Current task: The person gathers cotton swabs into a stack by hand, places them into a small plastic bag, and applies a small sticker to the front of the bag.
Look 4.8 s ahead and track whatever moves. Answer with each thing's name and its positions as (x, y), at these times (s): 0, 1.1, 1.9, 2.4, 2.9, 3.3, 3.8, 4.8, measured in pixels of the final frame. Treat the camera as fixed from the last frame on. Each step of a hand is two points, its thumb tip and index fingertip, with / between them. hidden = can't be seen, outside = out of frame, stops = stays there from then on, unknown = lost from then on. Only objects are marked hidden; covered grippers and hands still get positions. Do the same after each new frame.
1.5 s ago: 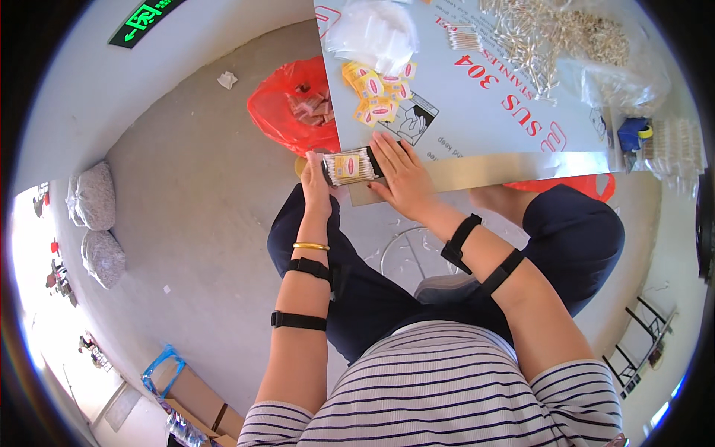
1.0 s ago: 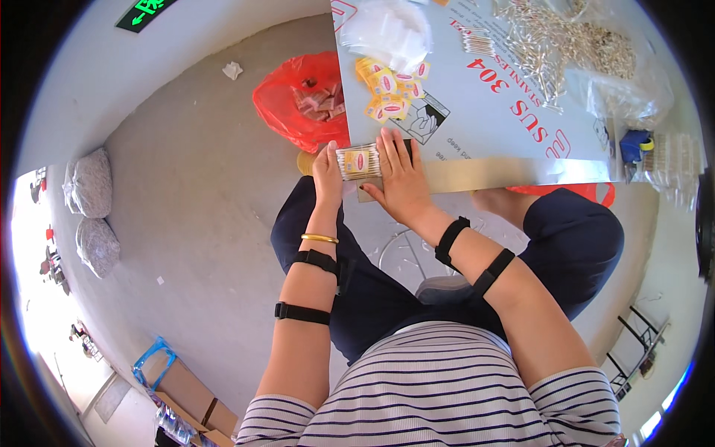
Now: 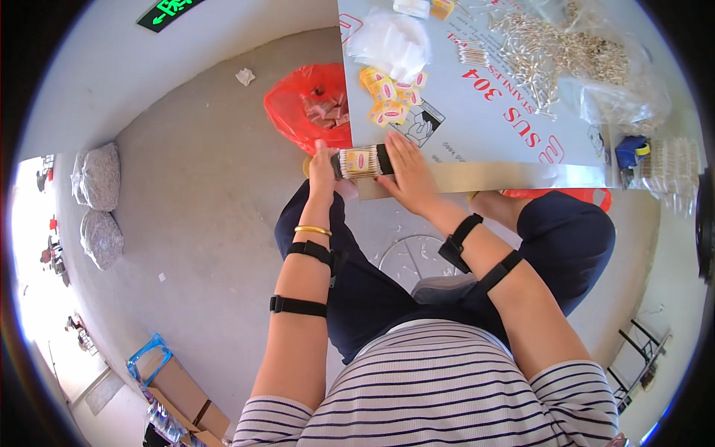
left hand: (323, 140)/(339, 154) (372, 155)/(350, 124) (317, 145)/(328, 158) (303, 140)/(310, 145) (455, 125)/(458, 103) (452, 131)/(456, 107) stops
right hand: (377, 179)/(390, 136) (390, 191)/(398, 152) (357, 198)/(370, 154) (403, 164)/(404, 136) (468, 89)/(470, 63) (467, 86)/(465, 65) (468, 74)/(465, 61) (474, 61)/(466, 57)

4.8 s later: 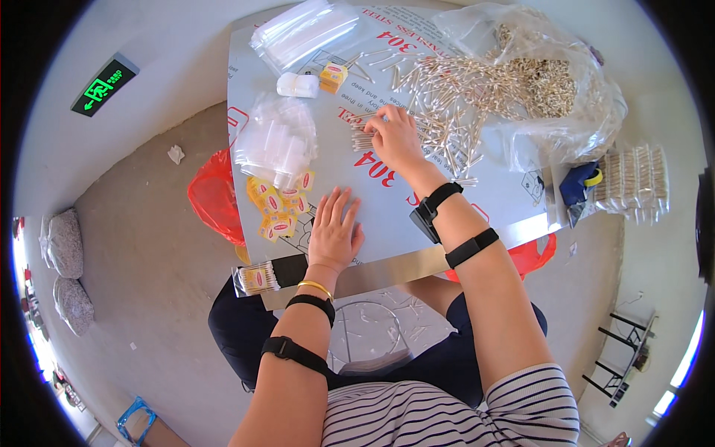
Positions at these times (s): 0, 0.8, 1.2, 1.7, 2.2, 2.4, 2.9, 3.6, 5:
bunch of cotton swabs: (366, 139) (369, 140) (369, 140) (369, 140) (369, 141) (367, 144) (372, 171) (370, 229) (372, 231)
left hand: (355, 226)/(357, 198) (356, 226)/(357, 200) (355, 226)/(356, 201) (357, 227)/(358, 201) (356, 226)/(356, 200) (356, 226)/(356, 200) (356, 225)/(356, 199) (342, 251)/(341, 222) (365, 250)/(348, 214)
right hand: (378, 134)/(368, 131) (374, 125)/(366, 120) (374, 121)/(364, 114) (364, 90)/(358, 87) (371, 129)/(367, 128) (359, 152)/(362, 124) (360, 199)/(372, 155) (353, 256)/(369, 213) (406, 244)/(425, 210)

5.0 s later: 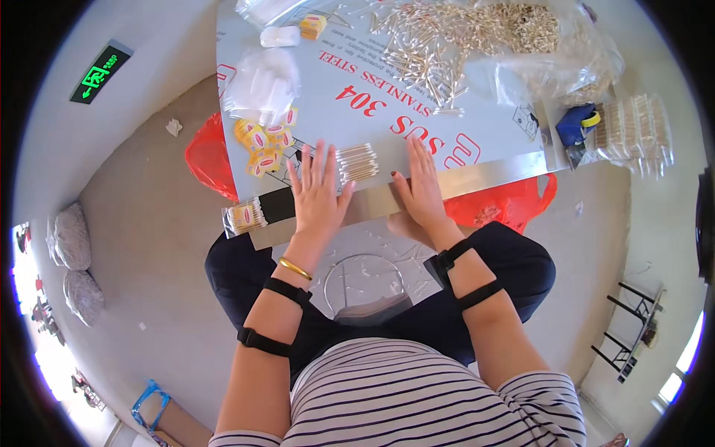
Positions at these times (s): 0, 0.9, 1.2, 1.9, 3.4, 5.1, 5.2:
left hand: (352, 182)/(332, 146) (357, 187)/(326, 151) (357, 189)/(327, 152) (353, 191)/(335, 156) (351, 190)/(326, 151) (349, 197)/(344, 176) (359, 208)/(360, 190)
right hand: (393, 174)/(411, 139) (363, 190)/(380, 142) (361, 191)/(376, 143) (389, 166)/(384, 150) (397, 185)/(393, 153) (380, 166)/(379, 166) (386, 177)/(381, 176)

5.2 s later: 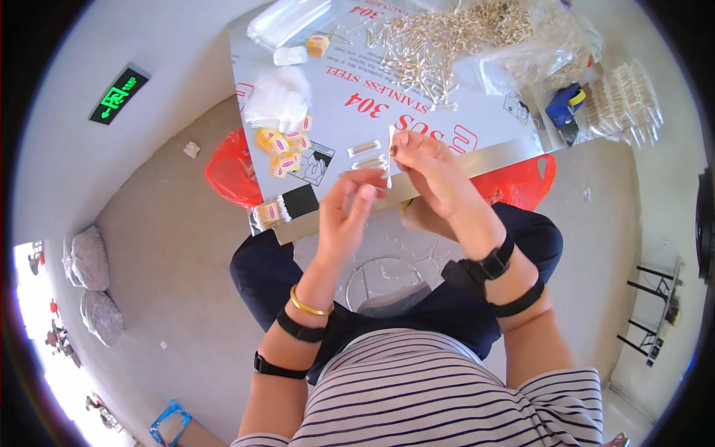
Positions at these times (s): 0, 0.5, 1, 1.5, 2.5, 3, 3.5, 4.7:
single cotton swab: (390, 156) (433, 276) (473, 362) (461, 379) (478, 370) hidden hidden hidden
left hand: (372, 183)/(372, 170) (398, 289)/(397, 288) (426, 361)/(422, 366) (411, 392)/(403, 375) (437, 375)/(436, 373) (390, 292)/(383, 267) (325, 232)/(322, 221) (362, 187)/(335, 160)
right hand: (391, 150)/(388, 151) (431, 283)/(429, 273) (476, 376)/(473, 366) (496, 379)/(494, 373) (512, 370)/(512, 362) (556, 215)/(562, 212) (447, 128)/(449, 122) (383, 179)/(383, 138)

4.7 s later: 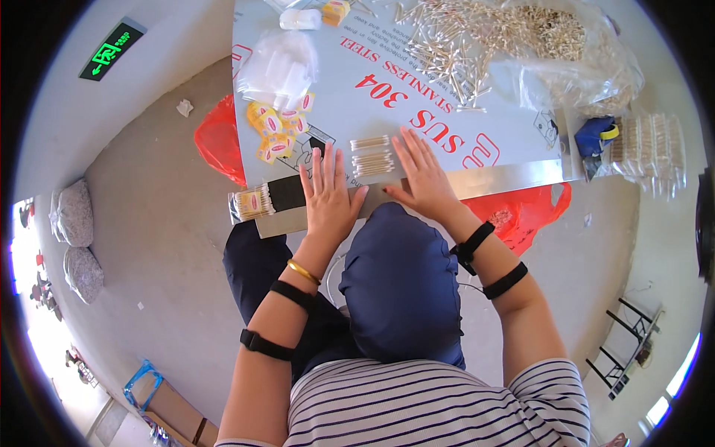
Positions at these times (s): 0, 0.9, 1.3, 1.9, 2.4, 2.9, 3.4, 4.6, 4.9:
bunch of cotton swabs: (372, 156) (370, 157) (371, 159) (372, 158) (371, 157) (296, 189) (286, 192) stops
small plastic swab bag with yellow label: (251, 203) (251, 203) (251, 203) (251, 203) (260, 198) stops
left hand: (363, 186)/(336, 150) (376, 169)/(350, 133) (280, 200)/(288, 192) (246, 229)/(254, 222) (230, 197)/(226, 188) (245, 182)/(257, 186) (243, 183)/(256, 188) (236, 213)/(249, 209) (238, 203)/(250, 204)
right hand: (388, 182)/(396, 136) (373, 178)/(375, 131) (525, 27)/(502, 15) (370, 182)/(385, 139) (366, 170)/(376, 130) (297, 203)/(297, 164) (284, 204)/(283, 168) (320, 214)/(323, 209) (302, 204)/(306, 202)

